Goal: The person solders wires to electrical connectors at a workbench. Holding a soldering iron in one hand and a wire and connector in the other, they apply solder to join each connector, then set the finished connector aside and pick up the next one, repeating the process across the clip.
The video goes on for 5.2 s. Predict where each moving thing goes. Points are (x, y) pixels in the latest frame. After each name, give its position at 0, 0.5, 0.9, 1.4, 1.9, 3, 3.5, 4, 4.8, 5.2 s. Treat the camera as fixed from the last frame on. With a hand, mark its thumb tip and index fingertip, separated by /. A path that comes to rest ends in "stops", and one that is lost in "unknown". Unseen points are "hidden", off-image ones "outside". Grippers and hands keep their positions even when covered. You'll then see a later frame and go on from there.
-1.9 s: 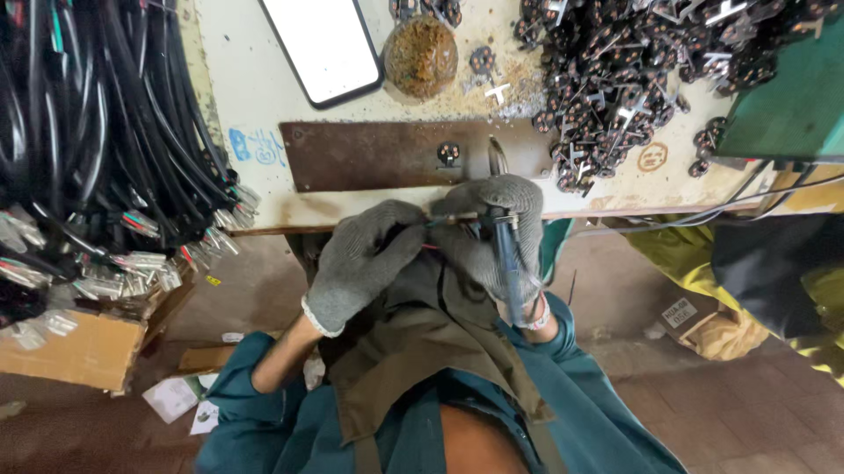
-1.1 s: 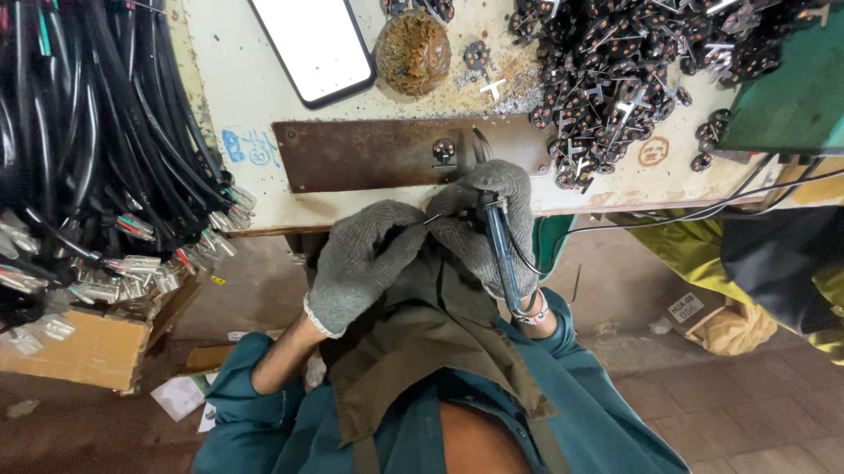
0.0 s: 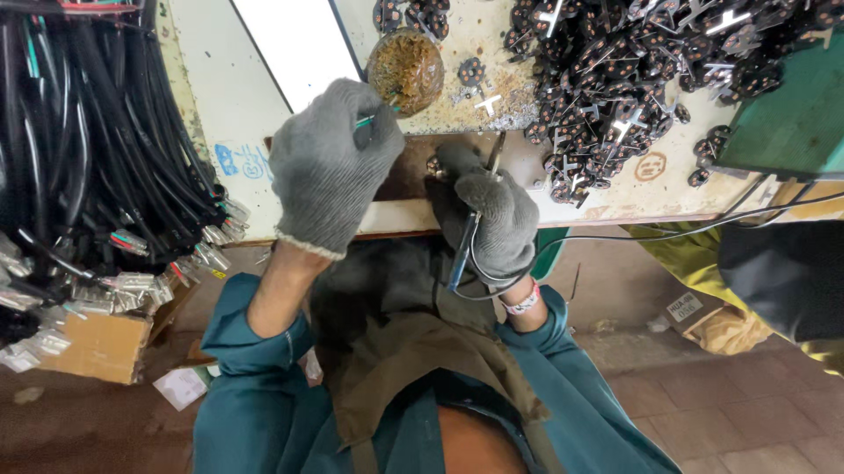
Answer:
blue-handled soldering iron: (476, 212) (464, 213) (485, 243) (482, 244) (473, 248) (472, 240) (555, 233) (499, 197) (485, 222) (507, 217)
black cable with red and green wires: (361, 124) (402, 185) (348, 223) (348, 223) (348, 224) (349, 220) (349, 221) (349, 216) (396, 199) (415, 194)
round black connector with metal tab: (437, 167) (422, 174) (424, 173) (420, 173) (421, 173) (421, 168) (421, 170) (421, 169) (417, 159) (428, 168)
left hand: (386, 109)/(373, 109) (403, 186)/(395, 175) (416, 191)/(411, 173) (413, 194)/(408, 175) (419, 191)/(412, 177) (422, 191)/(413, 172) (419, 194)/(417, 172) (418, 183)/(411, 173) (415, 206)/(406, 179) (419, 208)/(421, 199)
right hand: (433, 192)/(468, 187) (423, 192)/(453, 182) (463, 234)/(471, 213) (454, 236)/(459, 216) (456, 224)/(451, 218) (451, 219)/(452, 212) (520, 226)/(498, 176) (469, 213)/(482, 190) (436, 204)/(459, 189) (450, 201)/(459, 188)

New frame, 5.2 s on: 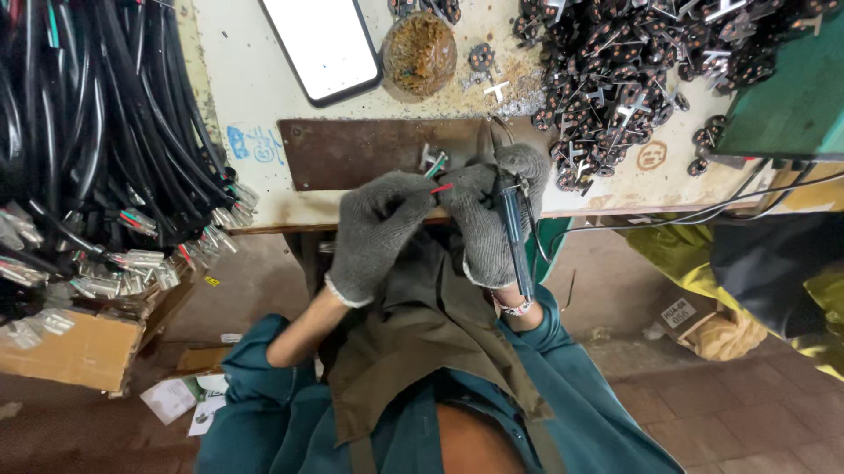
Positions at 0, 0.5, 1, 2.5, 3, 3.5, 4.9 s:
blue-handled soldering iron: (510, 211) (525, 207) (474, 212) (487, 244) (480, 244) (483, 237) (509, 214)
black cable with red and green wires: (419, 188) (368, 74) (399, 209) (360, 211) stops
round black connector with metal tab: (434, 159) (366, 28) (420, 175) (430, 172) stops
left hand: (424, 201)/(426, 192) (380, 76)/(375, 74) (416, 212)/(413, 200) (420, 183)/(415, 177) (425, 188)/(420, 180) stops
right hand: (454, 196)/(463, 183) (478, 178)/(519, 175) (433, 200)/(463, 184) (456, 227)/(468, 202) (461, 225)/(458, 214) (463, 220)/(464, 210) (496, 208)/(503, 198)

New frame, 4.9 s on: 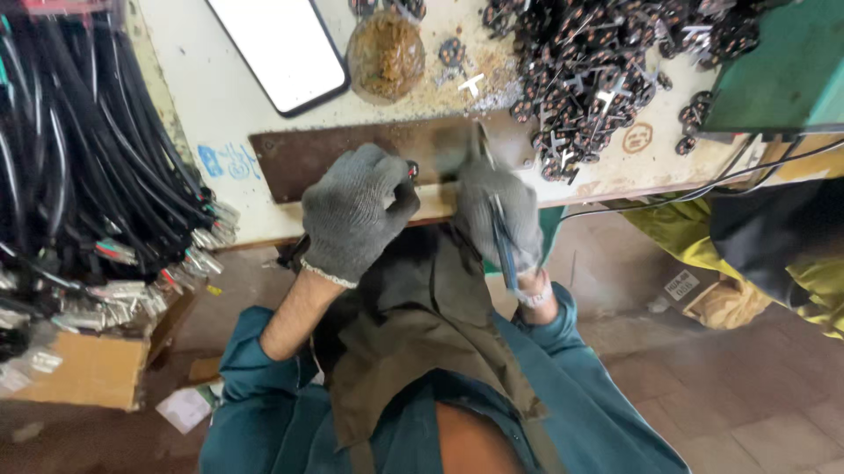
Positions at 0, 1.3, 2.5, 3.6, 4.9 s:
blue-handled soldering iron: (496, 208) (428, 222) (512, 186) (544, 202) (485, 234)
round black connector with metal tab: (411, 170) (392, 169) hidden hidden hidden
black cable with red and green wires: hidden hidden hidden (430, 220) (319, 268)
left hand: (407, 186)/(406, 177) (390, 181)/(383, 178) (392, 118)/(391, 93) (394, 237)/(402, 224) (399, 233)/(401, 214)
right hand: (483, 203)/(488, 193) (434, 193)/(429, 170) (473, 163)/(500, 155) (478, 181)/(463, 167) (417, 222)/(421, 205)

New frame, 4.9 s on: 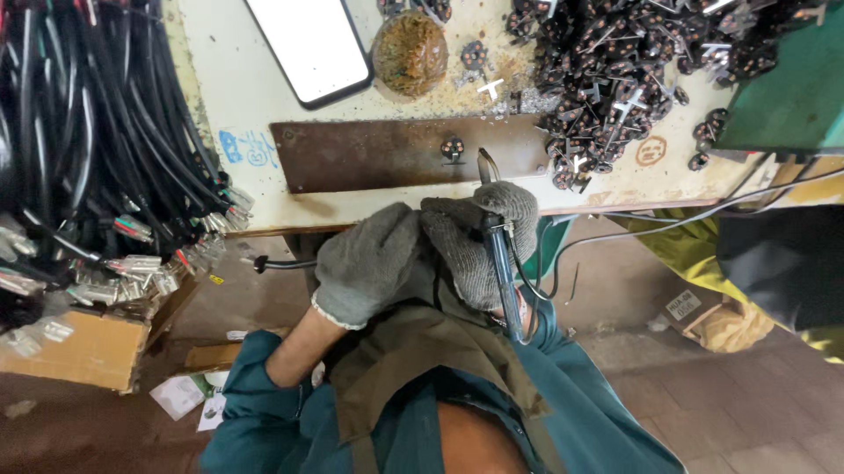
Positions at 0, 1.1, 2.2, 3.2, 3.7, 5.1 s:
blue-handled soldering iron: (496, 237) (504, 234) (494, 241) (484, 234) (488, 233) (531, 234)
black cable with red and green wires: (330, 261) (384, 219) (346, 217) (352, 223) (352, 219) (337, 217)
round black connector with metal tab: (452, 149) (452, 149) (427, 162) (426, 163) (427, 161) (411, 171)
left hand: (411, 231)/(414, 212) (411, 198)/(405, 195) (415, 181)/(411, 165) (424, 196)/(418, 171) (422, 188)/(419, 164) (410, 186)/(407, 174)
right hand: (430, 221)/(434, 205) (453, 200)/(456, 192) (477, 216)/(473, 208) (464, 214)/(464, 204) (465, 223)/(465, 204) (515, 203)/(508, 201)

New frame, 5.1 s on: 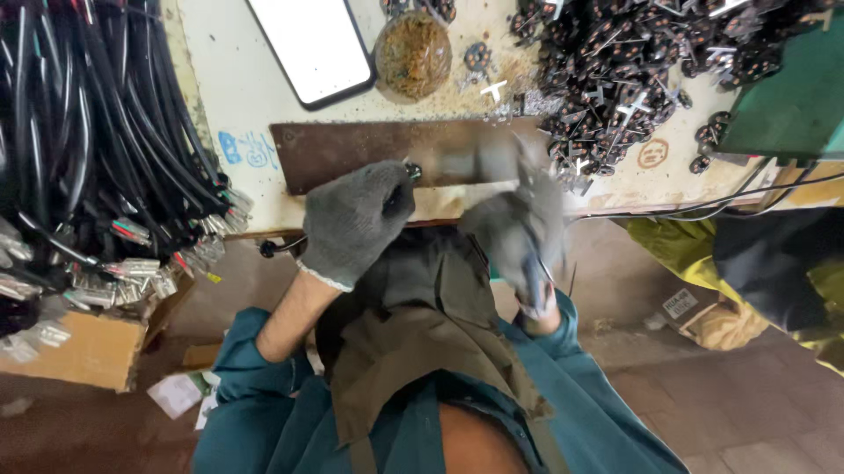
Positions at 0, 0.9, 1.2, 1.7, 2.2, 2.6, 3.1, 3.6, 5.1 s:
blue-handled soldering iron: (533, 237) (440, 241) (498, 229) (501, 219) (499, 215) (496, 214) (533, 228) (515, 220) (506, 243)
black cable with red and green wires: (338, 219) (396, 195) (419, 197) (404, 190) (413, 189) (419, 193) (353, 147) (380, 182) (356, 216)
round black connector with metal tab: (413, 172) (428, 170) (428, 166) (411, 164) (421, 168) (428, 171) (346, 93) (381, 137) (433, 173)
left hand: (411, 188)/(408, 175) (419, 174)/(408, 178) (424, 179)/(411, 174) (415, 203)/(413, 190) (419, 211)/(418, 196) (431, 206)/(430, 199) (388, 157)/(378, 151) (400, 168)/(394, 159) (424, 183)/(417, 169)
right hand: (517, 206)/(510, 203) (428, 233)/(427, 221) (438, 207)/(445, 195) (442, 207)/(457, 183) (442, 206)/(447, 175) (448, 211)/(461, 191) (493, 199)/(515, 187) (466, 182)/(476, 182) (465, 231)/(475, 195)

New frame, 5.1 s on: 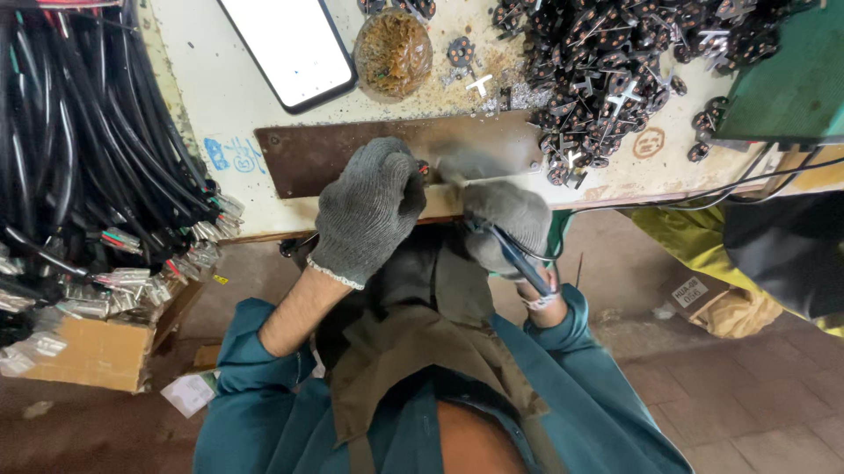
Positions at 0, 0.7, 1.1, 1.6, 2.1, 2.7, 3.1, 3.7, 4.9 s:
blue-handled soldering iron: (501, 240) (472, 250) (476, 244) (488, 232) (475, 239) (539, 259) (539, 179) (480, 187) (504, 194)
black cable with red and green wires: (348, 217) (347, 223) (352, 224) (353, 216) (352, 217) (324, 218) (325, 218) (327, 216) (343, 218)
round black connector with metal tab: (425, 171) (422, 172) (424, 170) (428, 171) (425, 170) (391, 164) (395, 165) (395, 159) (419, 172)
left hand: (416, 181)/(408, 168) (419, 194)/(413, 174) (420, 199)/(415, 175) (421, 192)/(415, 168) (421, 188)/(415, 171) (396, 179)/(389, 170) (389, 177)/(381, 169) (386, 168)/(382, 166) (415, 198)/(405, 176)
right hand: (459, 228)/(469, 192) (450, 238)/(449, 220) (456, 231)/(458, 219) (456, 228)/(457, 209) (445, 228)/(451, 214) (478, 215)/(497, 207) (490, 141)/(518, 131) (446, 174)/(464, 153) (432, 181)/(455, 146)

